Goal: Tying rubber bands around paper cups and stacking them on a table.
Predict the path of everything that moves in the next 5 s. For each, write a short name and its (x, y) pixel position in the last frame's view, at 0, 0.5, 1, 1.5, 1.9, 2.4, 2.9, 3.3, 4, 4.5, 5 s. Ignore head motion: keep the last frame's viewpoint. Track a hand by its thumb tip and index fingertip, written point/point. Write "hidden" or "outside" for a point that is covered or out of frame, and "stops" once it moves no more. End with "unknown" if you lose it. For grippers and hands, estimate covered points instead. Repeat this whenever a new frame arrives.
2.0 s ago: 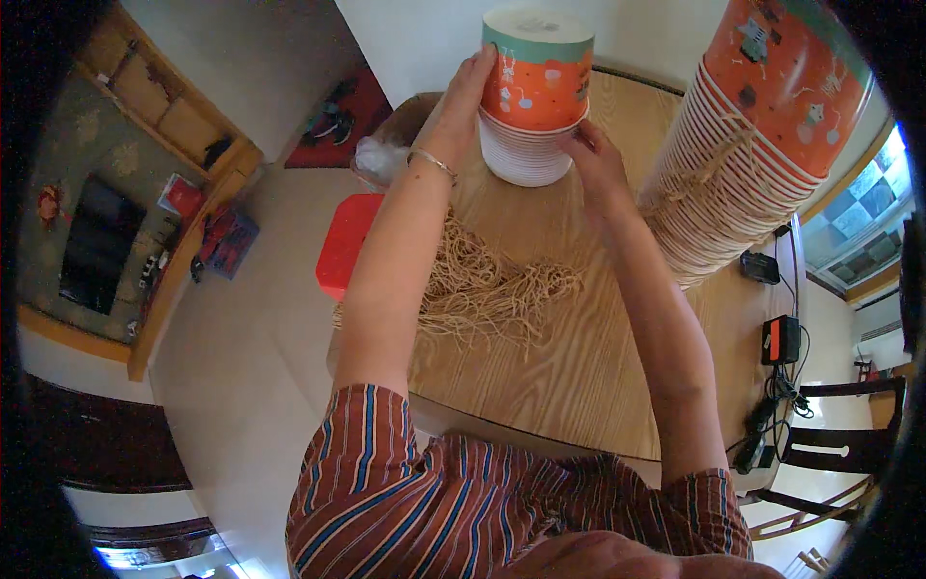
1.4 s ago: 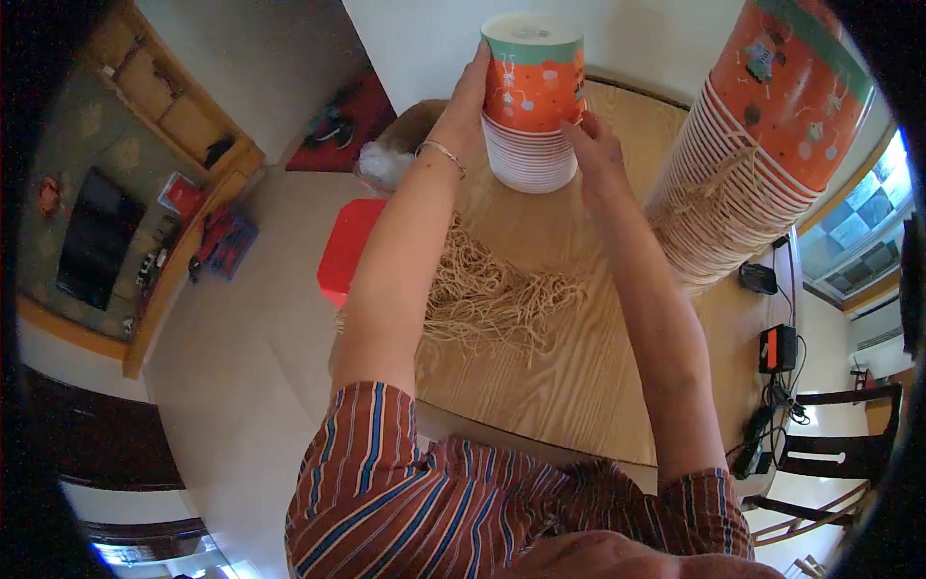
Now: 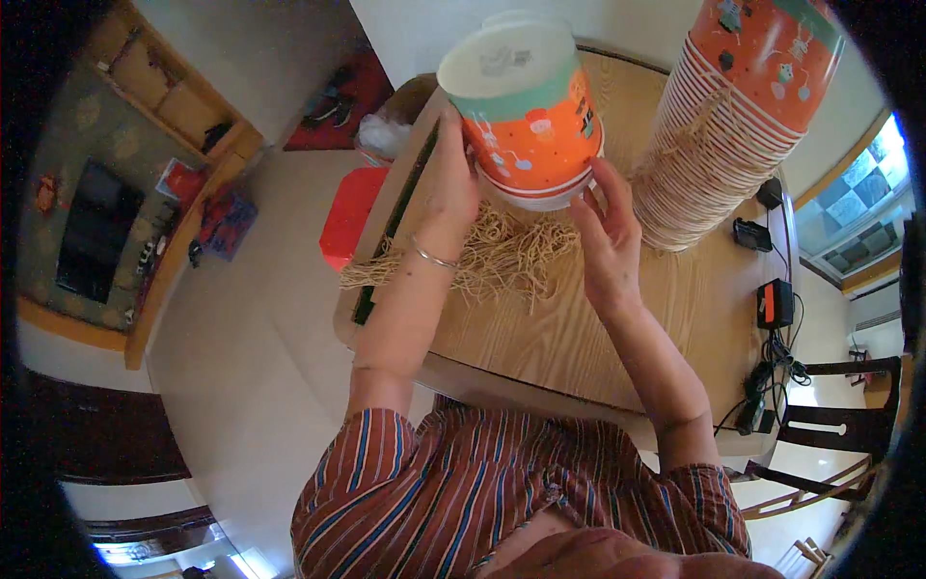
orange and green paper cup: (521, 104) (566, 142) (552, 131) (560, 138) (564, 135) (580, 71) (516, 197) (555, 257) (620, 350) stops
short stack of orange paper cups: (538, 193) (556, 214) (543, 198) (554, 142) stops
left hand: (444, 104)/(471, 88) (511, 129)/(519, 123) (493, 95)/(507, 84) (586, 135)/(543, 61) (586, 130)/(548, 55) (584, 33)/outside (390, 145)/(465, 130) (442, 243)/(504, 218) (466, 308)/(467, 294) (482, 283)/(485, 275) (515, 166)/(504, 161)
right hand: (576, 204)/(593, 164) (587, 214)/(600, 190) (570, 211)/(584, 186) (547, 251)/(553, 225) (548, 254)/(553, 231) (555, 239)/(569, 221) (603, 214)/(615, 184) (625, 202)/(621, 178) (608, 281)/(593, 275) (601, 284)/(586, 273) (568, 238)/(555, 245)

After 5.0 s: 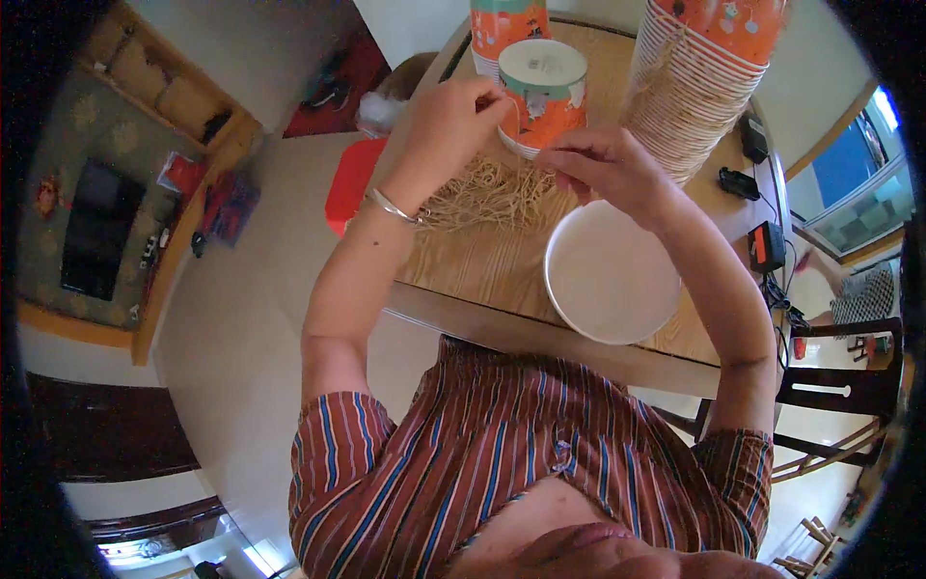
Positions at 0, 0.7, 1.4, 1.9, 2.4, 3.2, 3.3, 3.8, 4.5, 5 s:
piece of tan string: (527, 145) (583, 107) (568, 141) (589, 140) (576, 147) (582, 147) (591, 150) (589, 154) (589, 172) (574, 211)
left hand: (505, 104)/(496, 102) (549, 202)/(544, 192) (536, 115)/(566, 123) (581, 157)/(590, 159) (565, 156)/(569, 147) (554, 120)/(554, 145) (576, 140)/(570, 177) (577, 154)/(570, 159) (575, 177)/(571, 173) (561, 211)/(559, 204)
right hand: (555, 160)/(545, 170) (592, 86)/(571, 99) (598, 101)/(583, 119) (607, 93)/(587, 110) (590, 140)/(585, 144) (602, 155)/(601, 158) (600, 157)/(600, 159) (599, 164)/(604, 164) (606, 181)/(608, 179) (589, 221)/(592, 213)

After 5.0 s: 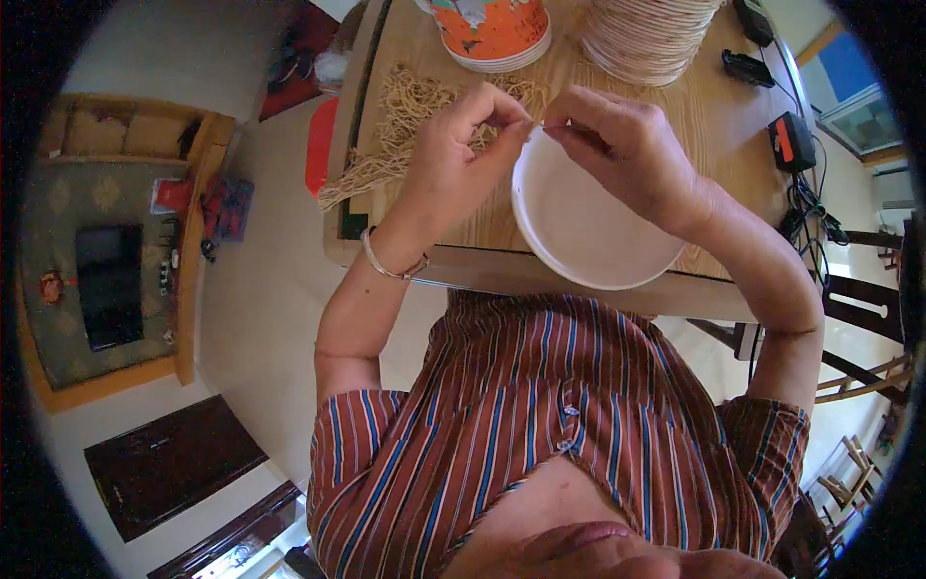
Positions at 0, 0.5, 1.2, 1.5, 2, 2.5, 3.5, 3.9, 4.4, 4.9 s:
orange and green paper cup: (600, 207) (603, 197) (604, 197) (603, 197) (603, 197) (603, 196) (595, 191) (596, 194) (601, 188) (607, 182)
piece of tan string: (540, 124) (540, 166) (531, 189) (529, 189) (527, 188) (526, 186) (509, 169) (532, 149) (551, 144) (540, 159)
left hand: (524, 127)/(520, 119) (524, 168)/(525, 159) (500, 187)/(504, 167) (500, 192)/(506, 171) (499, 195)/(508, 175) (506, 198)/(508, 179) (478, 162)/(484, 152) (523, 142)/(529, 130) (557, 136)/(565, 123) (553, 131)/(559, 119)
right hand: (561, 134)/(562, 123) (560, 183)/(560, 173) (558, 200)/(555, 190) (556, 204)/(543, 189) (550, 201)/(543, 188) (547, 193)/(539, 182) (544, 182)/(544, 174) (545, 188)/(538, 170) (565, 194)/(535, 161) (564, 165)/(573, 153)

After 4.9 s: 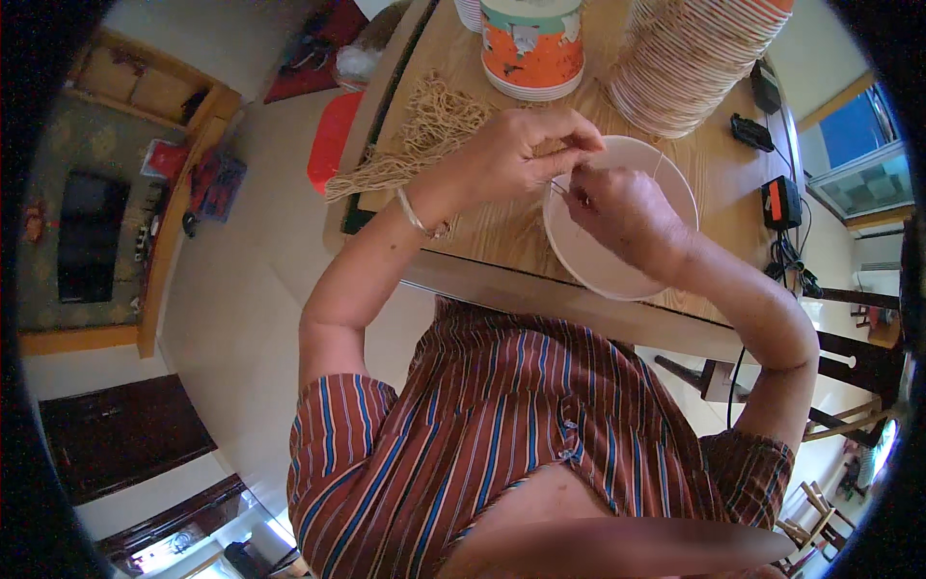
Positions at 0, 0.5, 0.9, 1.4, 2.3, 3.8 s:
piece of tan string: (563, 188) (575, 217) (578, 221) (560, 191) (566, 193) (570, 192)
left hand: (584, 164)/(590, 155) (561, 228)/(570, 214) (567, 236)/(568, 224) (551, 192)/(546, 182) (558, 203)/(557, 190) (548, 186)/(553, 184)
right hand: (581, 197)/(590, 188) (570, 188)/(571, 205) (569, 194)/(569, 210) (568, 203)/(565, 201) (575, 196)/(579, 188) (580, 189)/(581, 177)

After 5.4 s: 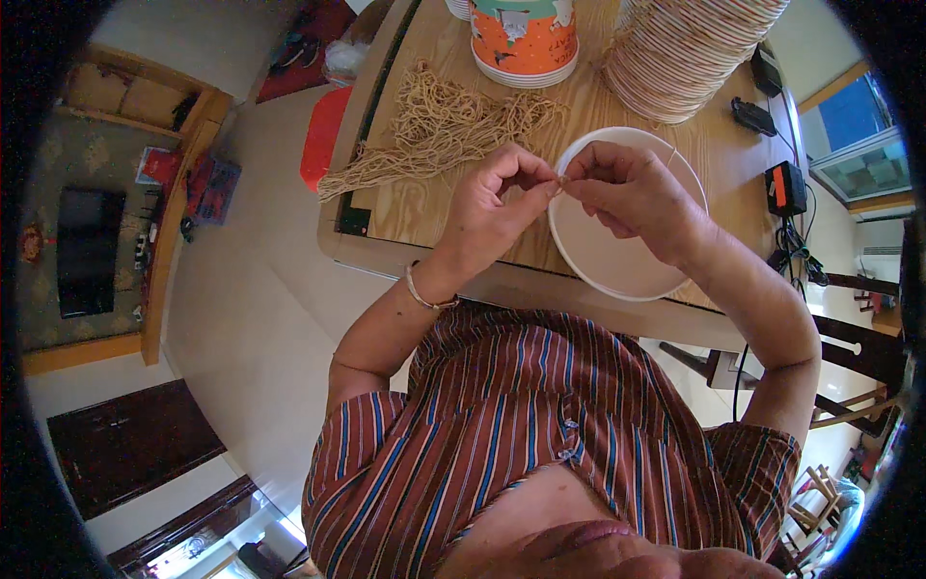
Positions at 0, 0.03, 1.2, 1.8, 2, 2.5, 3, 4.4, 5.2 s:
left hand: (555, 191)/(548, 182) (554, 190)/(548, 181) (552, 181)/(555, 173) (559, 188)/(556, 179) (556, 186)/(558, 179) (557, 186)/(561, 182) (554, 184)/(560, 180) (541, 186)/(539, 181) (526, 185)/(526, 183)
right hand: (570, 188)/(569, 186) (570, 188)/(569, 186) (576, 188)/(577, 177) (577, 176)/(571, 185) (582, 169)/(575, 184) (583, 173)/(587, 174) (578, 178)/(571, 161) (577, 189)/(583, 184) (577, 191)/(582, 187)

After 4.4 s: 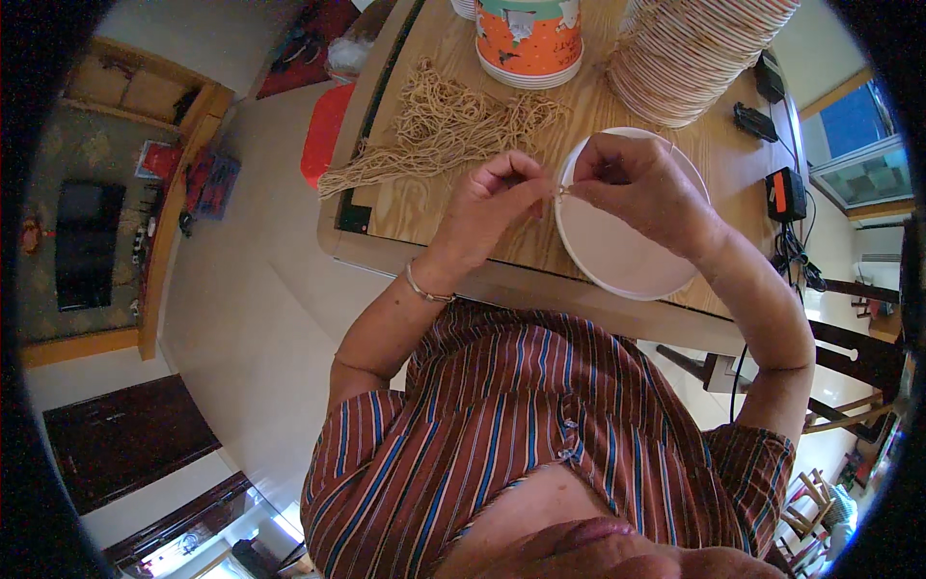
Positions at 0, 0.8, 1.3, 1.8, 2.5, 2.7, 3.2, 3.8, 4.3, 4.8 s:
orange and green paper cup: (632, 214) (623, 212) (624, 212) (630, 211) (635, 212) (637, 212) (637, 214) (631, 231) (631, 266) (636, 225)
piece of tan string: (563, 190) (556, 187) (563, 190) (560, 186) (565, 183) (571, 180) (582, 183) (570, 167) (577, 191) (612, 209)
left hand: (544, 188)/(542, 182) (529, 187)/(528, 184) (550, 197)/(540, 178) (541, 201)/(535, 198) (558, 191)/(556, 179) (559, 194)/(555, 183) (564, 198)/(560, 189) (543, 192)/(548, 187) (532, 189)/(552, 165) (541, 234)/(559, 227)
right hand: (580, 191)/(586, 186) (579, 193)/(585, 189) (579, 191)/(587, 189) (581, 181)/(583, 175) (577, 181)/(586, 176) (579, 182)/(583, 174) (606, 179)/(612, 190) (597, 163)/(604, 183) (598, 166)/(602, 180) (657, 205)/(658, 196)

